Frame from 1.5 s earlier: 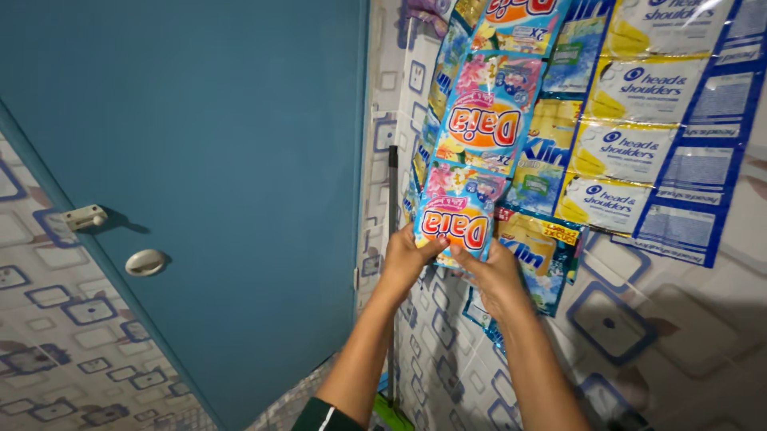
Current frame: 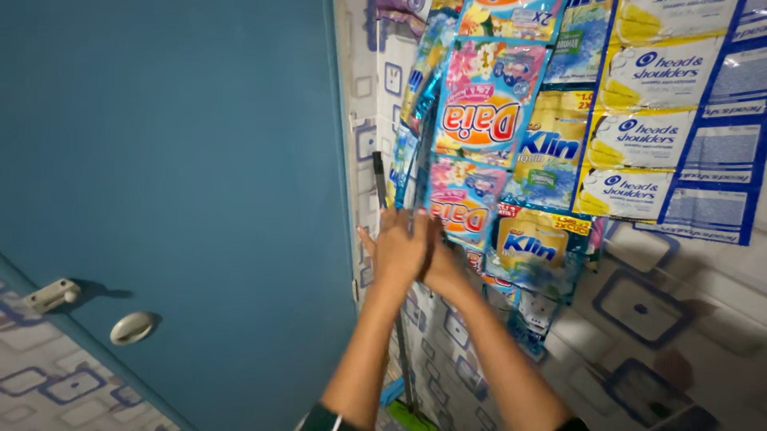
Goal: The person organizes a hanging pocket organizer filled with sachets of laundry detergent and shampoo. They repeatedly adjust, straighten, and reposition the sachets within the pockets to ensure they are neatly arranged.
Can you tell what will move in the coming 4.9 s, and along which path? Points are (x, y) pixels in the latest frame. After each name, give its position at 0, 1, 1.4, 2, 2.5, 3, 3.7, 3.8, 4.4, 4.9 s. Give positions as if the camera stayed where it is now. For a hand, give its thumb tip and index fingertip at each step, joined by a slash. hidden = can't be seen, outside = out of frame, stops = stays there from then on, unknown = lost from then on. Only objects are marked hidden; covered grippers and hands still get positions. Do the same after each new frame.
blue and gold Klin strip with inverted print: (413, 108) (410, 188) (402, 190) (423, 181) (477, 209) stops
blue and gold Klin sachet strip: (548, 150) (548, 150) (548, 150) (544, 166) (561, 175) (546, 177) (515, 179) (509, 178) (572, 217) (572, 217)
pink Daia strip with barcode backs: (596, 243) (596, 243) (596, 243) (596, 243) (596, 243) (596, 243) (567, 262) (562, 259) (577, 298) (544, 289)
left hand: (426, 218)/(414, 219) (361, 294)/(361, 301) (318, 272)/(335, 262) (384, 282)/(381, 271) (449, 294)/(450, 273) (462, 312)/(472, 289) (408, 293)/(425, 279) (401, 296)/(421, 281) (472, 325)/(474, 312) (546, 280)/(539, 264)
right hand: (405, 257)/(415, 227) (385, 290)/(387, 274) (490, 283)/(473, 279) (503, 282)/(499, 286) (492, 307)/(487, 288) (525, 300)/(509, 303) (556, 282)/(577, 259) (556, 282)/(568, 265) (620, 307)/(591, 275) (566, 298)/(560, 270)

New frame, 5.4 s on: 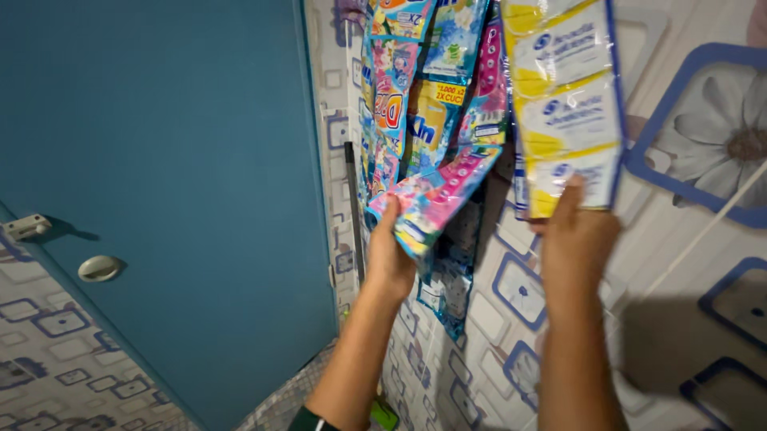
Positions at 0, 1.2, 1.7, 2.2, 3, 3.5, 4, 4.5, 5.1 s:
pink Daia strip with barcode backs: (446, 192) (494, 88) (486, 69) (471, 79) (442, 130) (453, 180) (475, 176) (465, 180) (527, 264)
Head & Shoulders sachet strip: (561, 60) (585, 16) (585, 16) (585, 16) (585, 16) (585, 16) (571, 72) (538, 60) (524, 2)
left hand: (398, 204)/(411, 215) (458, 59)/(466, 62) (461, 55)/(462, 57) (462, 108)/(456, 92) (429, 150)/(433, 142) (431, 167)/(447, 183) (453, 160)/(454, 172) (428, 170)/(423, 178) (494, 90)/(466, 64)
right hand: (561, 181)/(557, 175) (493, 40)/(509, 25) (481, 60)/(496, 48) (473, 91)/(478, 67) (454, 132)/(476, 115) (476, 168)/(461, 161) (535, 149)/(594, 73) (499, 136)/(505, 112) (447, 171)/(459, 119)

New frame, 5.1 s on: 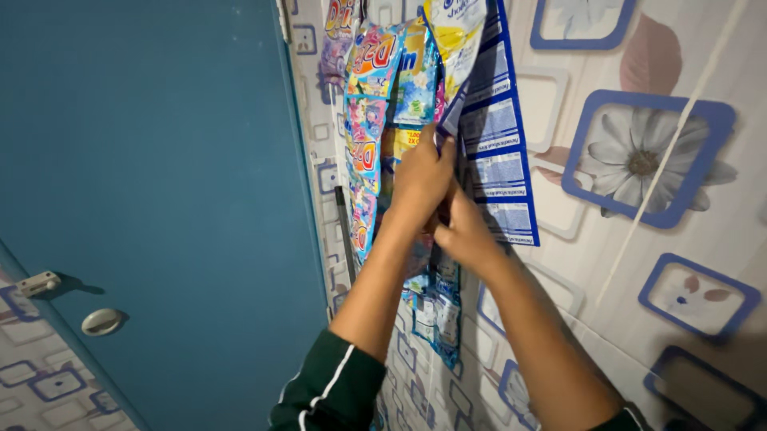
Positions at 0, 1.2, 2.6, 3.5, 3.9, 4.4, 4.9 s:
Head & Shoulders sachet strip: (461, 78) (477, 145) (468, 148) stops
teal and white Rinso sachet strip: (439, 305) (439, 305) (485, 339) (451, 359) (442, 354) (449, 359) (448, 364)
left hand: (456, 143)/(432, 124) (476, 286)/(491, 244) (448, 313)/(446, 292) (427, 321)/(433, 319) (445, 388)/(443, 370) (436, 390)/(437, 388) outside
right hand: (422, 214)/(429, 169) (530, 288)/(523, 259) (480, 321)/(475, 313) (477, 299)/(472, 283) (471, 298)/(463, 287) (473, 426)/(463, 411) outside

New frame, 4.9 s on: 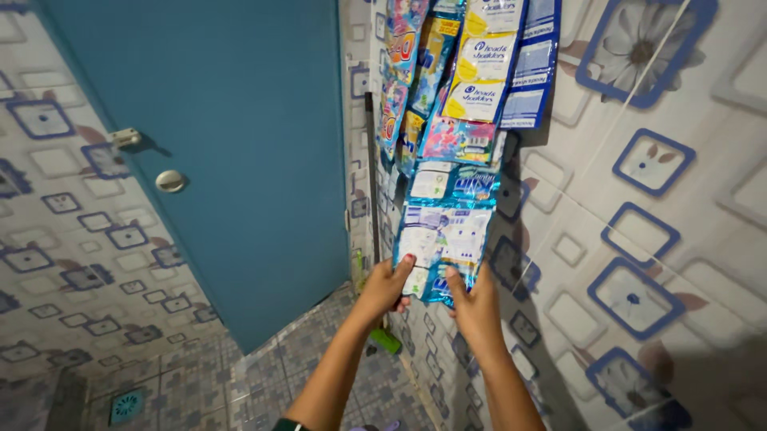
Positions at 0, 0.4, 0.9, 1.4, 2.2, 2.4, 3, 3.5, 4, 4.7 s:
pink and blue Daia sachet strip: (400, 46) (400, 46) (400, 46) (400, 46) (421, 30) (420, 20) (412, 16) outside outside outside
blue and gold Klin sachet strip: (433, 62) (433, 62) (433, 62) (433, 62) (454, 50) (451, 44) (482, 49) (444, 38) stops
Head & Shoulders sachet strip: (491, 18) (491, 18) (491, 18) outside outside stops
teal and white Rinso sachet strip: (446, 225) (441, 237) (466, 197) stops
left hand: (414, 260)/(415, 278) (442, 206)/(429, 179) (462, 131)/(444, 92) (519, 41)/outside outside outside outside outside outside outside
right hand: (451, 270)/(457, 259) (450, 287)/(458, 261) (523, 165)/(535, 148) (509, 25)/outside outside outside outside outside outside outside

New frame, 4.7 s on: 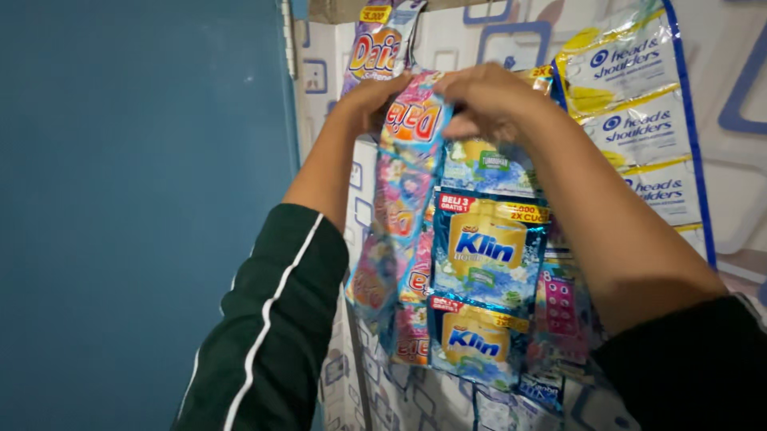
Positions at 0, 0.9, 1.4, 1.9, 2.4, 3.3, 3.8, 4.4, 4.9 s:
pink and blue Daia sachet strip: (401, 192) (397, 216) (413, 215) stops
blue and gold Klin sachet strip: (487, 251) (487, 252) (563, 300) stops
Head & Shoulders sachet strip: (653, 192) (653, 192) outside outside outside (665, 191) (629, 173) (707, 206) (620, 191)
left hand: (410, 77)/(410, 91) (439, 72)/(419, 54) (512, 112)/(497, 74) (547, 138)/(538, 87) (549, 75)/(542, 87) (476, 45)/(491, 51) (480, 28)/(496, 37) (548, 56)/(512, 52) (518, 12)/(511, 56)
right hand: (444, 90)/(437, 94) (474, 76)/(468, 66) (542, 111)/(527, 83) (579, 129)/(593, 68) (600, 71)/(628, 64) outside (568, 129)/(572, 108) (569, 158)/(570, 110) (535, 151)/(522, 123)

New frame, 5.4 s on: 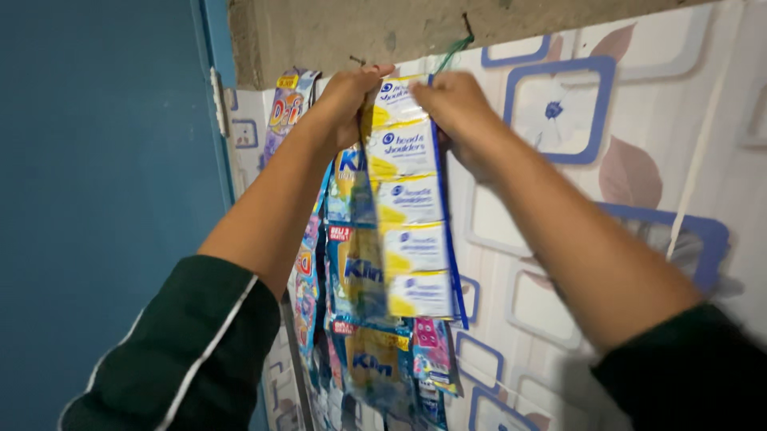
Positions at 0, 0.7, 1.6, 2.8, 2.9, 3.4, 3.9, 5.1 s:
blue and gold Klin sachet strip: (358, 273) (358, 273) (358, 273) (358, 273) (358, 273) (358, 273) (358, 273) (425, 289)
Head & Shoulders sachet strip: (409, 200) (389, 198) (421, 200) (439, 219) (440, 220) stops
left hand: (381, 74)/(395, 73) (391, 97)/(393, 87) (368, 75)/(362, 79) (398, 85)/(392, 105) (399, 91)/(389, 109) (410, 236)/(376, 197) (418, 355)/(377, 311) (415, 351)/(352, 307)
right hand: (415, 85)/(416, 101) (427, 84)/(434, 89) (394, 70)/(405, 71) (407, 110)/(423, 99) (406, 111)/(424, 100) (434, 160)/(424, 139) (437, 341)/(426, 307) (477, 331)/(479, 320)

